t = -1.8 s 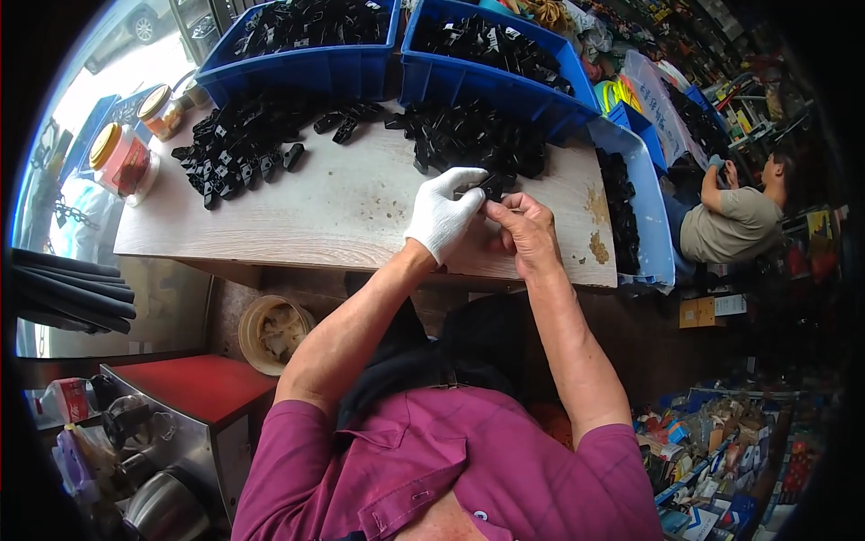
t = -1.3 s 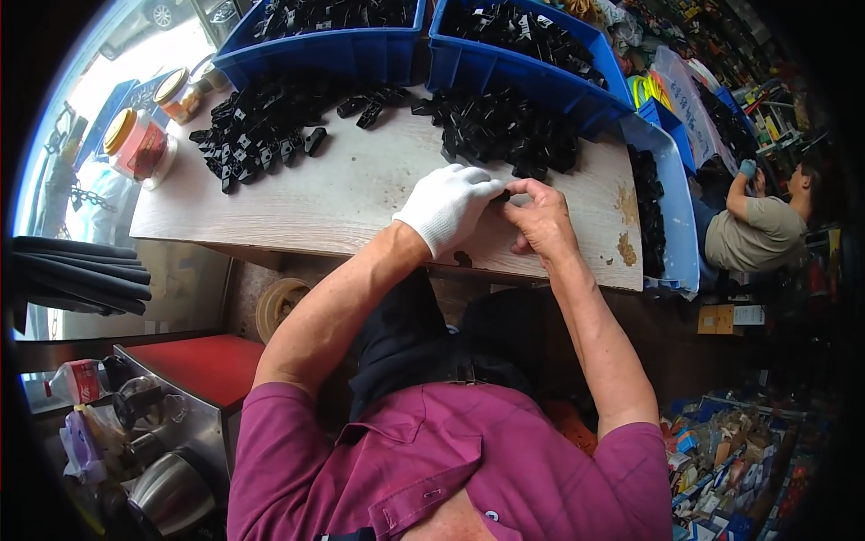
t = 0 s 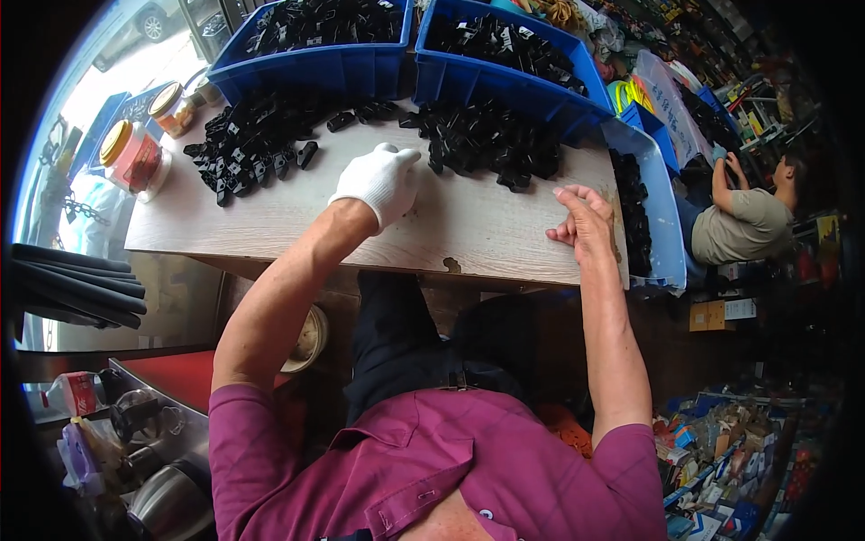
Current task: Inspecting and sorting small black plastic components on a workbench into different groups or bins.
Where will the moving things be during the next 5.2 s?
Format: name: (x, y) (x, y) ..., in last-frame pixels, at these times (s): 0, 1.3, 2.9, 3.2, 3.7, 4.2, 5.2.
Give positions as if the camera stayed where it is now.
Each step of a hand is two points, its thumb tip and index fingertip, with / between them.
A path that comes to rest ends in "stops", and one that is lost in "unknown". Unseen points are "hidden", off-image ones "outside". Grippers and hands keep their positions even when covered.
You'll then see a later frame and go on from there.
black plastic clip piece: hidden (432, 180) (469, 181) (478, 196) (487, 197) (538, 190) hidden
flat black plastic piece: hidden (515, 178) (486, 193) (486, 197) (494, 198) (543, 194) hidden
black plastic clip piece: (341, 120) (341, 120) (341, 120) (341, 120) (341, 120) (357, 128) (392, 146)
left hand: (404, 174)/(409, 163) (428, 189)/(433, 171) (456, 185)/(464, 165) (464, 192)/(479, 183) (465, 211)/(483, 192) (346, 130)/(346, 118) (383, 155)/(387, 143)
right hand: (557, 190)/(563, 190) (490, 185)/(499, 173) (482, 205)/(489, 189) (490, 210)/(486, 192) (486, 210)/(484, 194) (544, 200)/(550, 200) (503, 183)/(519, 174)

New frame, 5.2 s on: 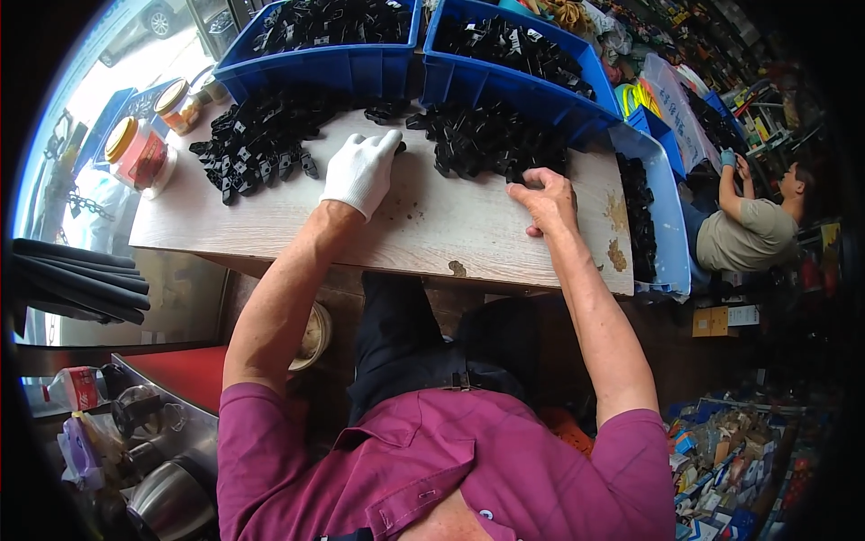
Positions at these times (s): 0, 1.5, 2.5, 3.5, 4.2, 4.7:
black plastic clip piece: (399, 147) (501, 218) hidden hidden hidden hidden
flat black plastic piece: (532, 183) (508, 219) hidden hidden hidden hidden
black plastic clip piece: hidden hidden (381, 132) (404, 145) (442, 168) (501, 189)
flat black plastic piece: hidden hidden hidden (566, 187) (548, 194) (510, 199)
left hand: (390, 156)/(394, 145) (478, 228)/(500, 209) (381, 150)/(392, 137) (394, 152)/(400, 140) (439, 177)/(440, 157) (490, 194)/(497, 175)
right hand: (510, 186)/(526, 177) (495, 228)/(494, 214) (609, 190)/(612, 194) (544, 185)/(553, 180) (543, 203)/(550, 208) (501, 204)/(505, 202)

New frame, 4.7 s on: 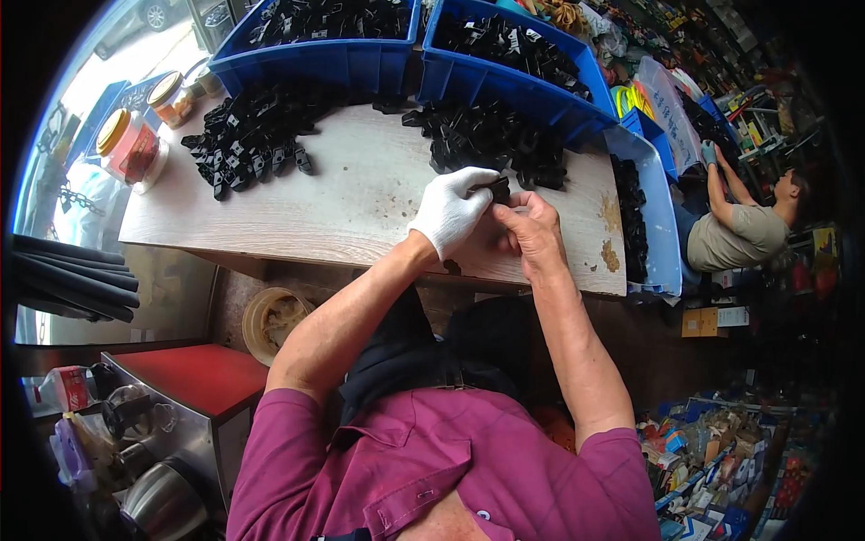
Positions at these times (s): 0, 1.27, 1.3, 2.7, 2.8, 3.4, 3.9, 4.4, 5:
black plastic clip piece: (495, 187) (472, 204) (475, 202) hidden hidden hidden hidden hidden hidden
flat black plastic piece: (503, 197) (480, 208) (483, 205) hidden hidden hidden hidden hidden hidden
black plastic clip piece: hidden hidden hidden (406, 157) (415, 158) (484, 193) (476, 205) (484, 200) hidden
flat black plastic piece: hidden hidden hidden (552, 185) (553, 184) (494, 195) (480, 206) (489, 203) hidden
left hand: (484, 192)/(491, 173) (441, 183)/(457, 165) (429, 163)/(444, 144) (394, 166)/(406, 152) (411, 170)/(413, 151) (473, 196)/(483, 179) (455, 217)/(470, 203) (413, 128)/(424, 109) (388, 125)/(393, 117)
right hand: (494, 203)/(498, 200) (478, 219)/(483, 207) (479, 218)/(487, 208) (549, 191)/(557, 195) (548, 192)/(555, 196) (485, 204)/(489, 192) (470, 216)/(468, 198) (493, 208)/(499, 206) (597, 194)/(600, 194)

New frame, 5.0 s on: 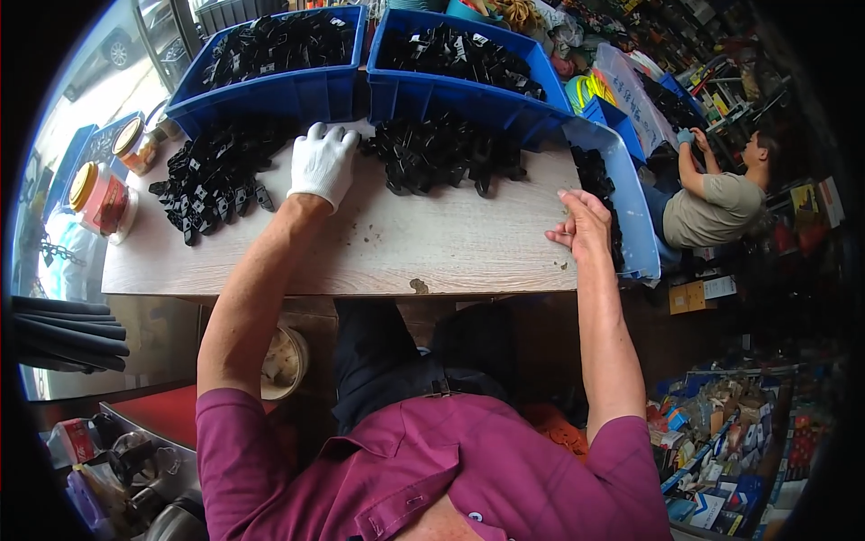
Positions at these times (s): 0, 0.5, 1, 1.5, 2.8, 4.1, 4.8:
black plastic clip piece: hidden (333, 145) (358, 143) (397, 198) hidden hidden (428, 214)
flat black plastic piece: hidden (516, 173) (505, 195) (503, 201) hidden (495, 209) (474, 225)
left hand: (346, 150)/(351, 142) (356, 161)/(357, 156) (355, 151)/(357, 138) (395, 207)/(396, 187) (470, 226)/(472, 217) (440, 202)/(447, 184) (412, 217)/(420, 205)
right hand: (562, 192)/(566, 191) (510, 180)/(523, 176) (509, 210)/(516, 208) (502, 213)/(510, 219) (485, 228)/(490, 232) (494, 219)/(501, 221) (475, 239)/(485, 229)

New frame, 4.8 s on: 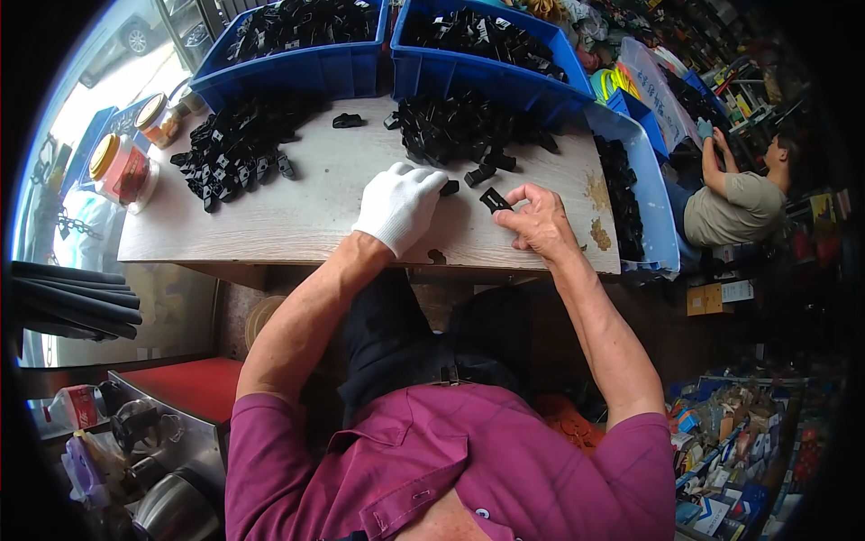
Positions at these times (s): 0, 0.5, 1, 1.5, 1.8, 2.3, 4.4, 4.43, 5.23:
black plastic clip piece: (449, 188) (493, 203) (510, 205) (499, 199) (505, 189) (584, 172) hidden hidden hidden
flat black plastic piece: (495, 202) (501, 204) (514, 206) (504, 203) (509, 193) (586, 176) hidden hidden hidden
black plastic clip piece: (349, 120) (349, 120) (349, 120) (349, 120) (357, 123) (369, 128) (465, 197) (464, 198) (483, 189)
black plastic clip piece: (286, 166) (286, 166) (286, 166) (286, 166) (286, 166) (286, 166) (286, 166) (286, 166) (332, 165)
left hand: (433, 191)/(441, 179) (481, 204)/(492, 193) (486, 213)/(504, 200) (431, 164)/(447, 145) (344, 125)/(351, 115) (361, 132)/(371, 121) (445, 217)/(458, 196) (444, 219)/(456, 196) (316, 169)/(326, 150)
right hand: (495, 216)/(506, 207) (499, 216)/(499, 206) (502, 216)/(501, 204) (501, 213)/(508, 205) (507, 203)/(514, 199) (584, 179)/(586, 184) (464, 208)/(463, 191) (462, 208)/(461, 192) (494, 194)/(496, 197)

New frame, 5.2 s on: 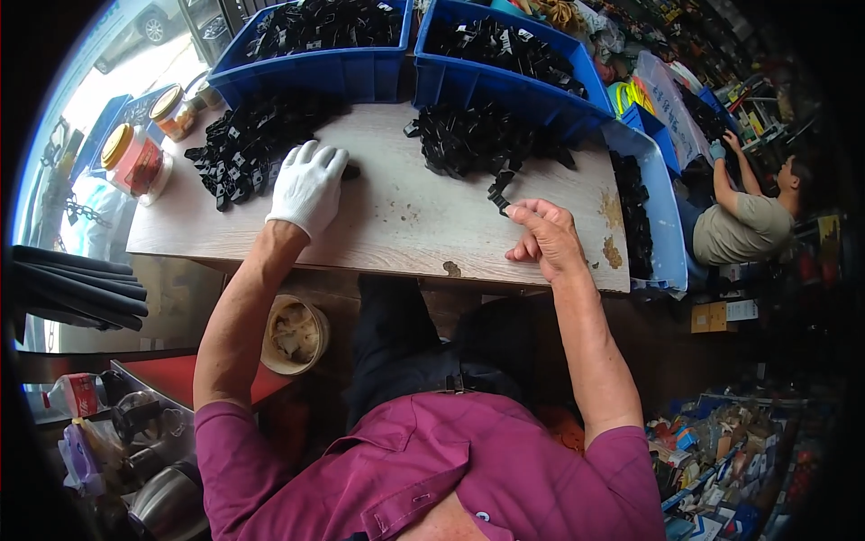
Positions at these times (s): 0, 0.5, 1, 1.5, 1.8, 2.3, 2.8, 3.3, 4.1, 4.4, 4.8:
black plastic clip piece: (349, 170) (383, 176) (424, 185) (426, 185) (428, 187) (461, 198) (505, 217) (528, 220) (519, 218) (515, 210) (517, 206)
flat black plastic piece: (565, 158) (565, 158) (559, 155) (556, 172) (546, 190) (533, 201) (513, 218) (530, 220) (522, 220) (519, 215) (523, 210)
left hand: (332, 173)/(342, 154) (370, 184)/(374, 173) (406, 189)/(415, 182) (411, 193)/(414, 184) (414, 193)/(420, 184) (444, 205)/(456, 186) (495, 217)/(509, 204) (503, 232)/(521, 212) (498, 232)/(513, 212) (343, 156)/(361, 133) (307, 167)/(317, 151)
right hand: (510, 208)/(511, 210) (641, 200)/(641, 205) (565, 158)/(569, 164) (559, 177)/(562, 181) (550, 195)/(560, 192) (533, 213)/(539, 206) (510, 230)/(511, 219) (522, 230)/(516, 215) (514, 228)/(513, 211) (517, 222)/(525, 213) (519, 220)/(526, 214)

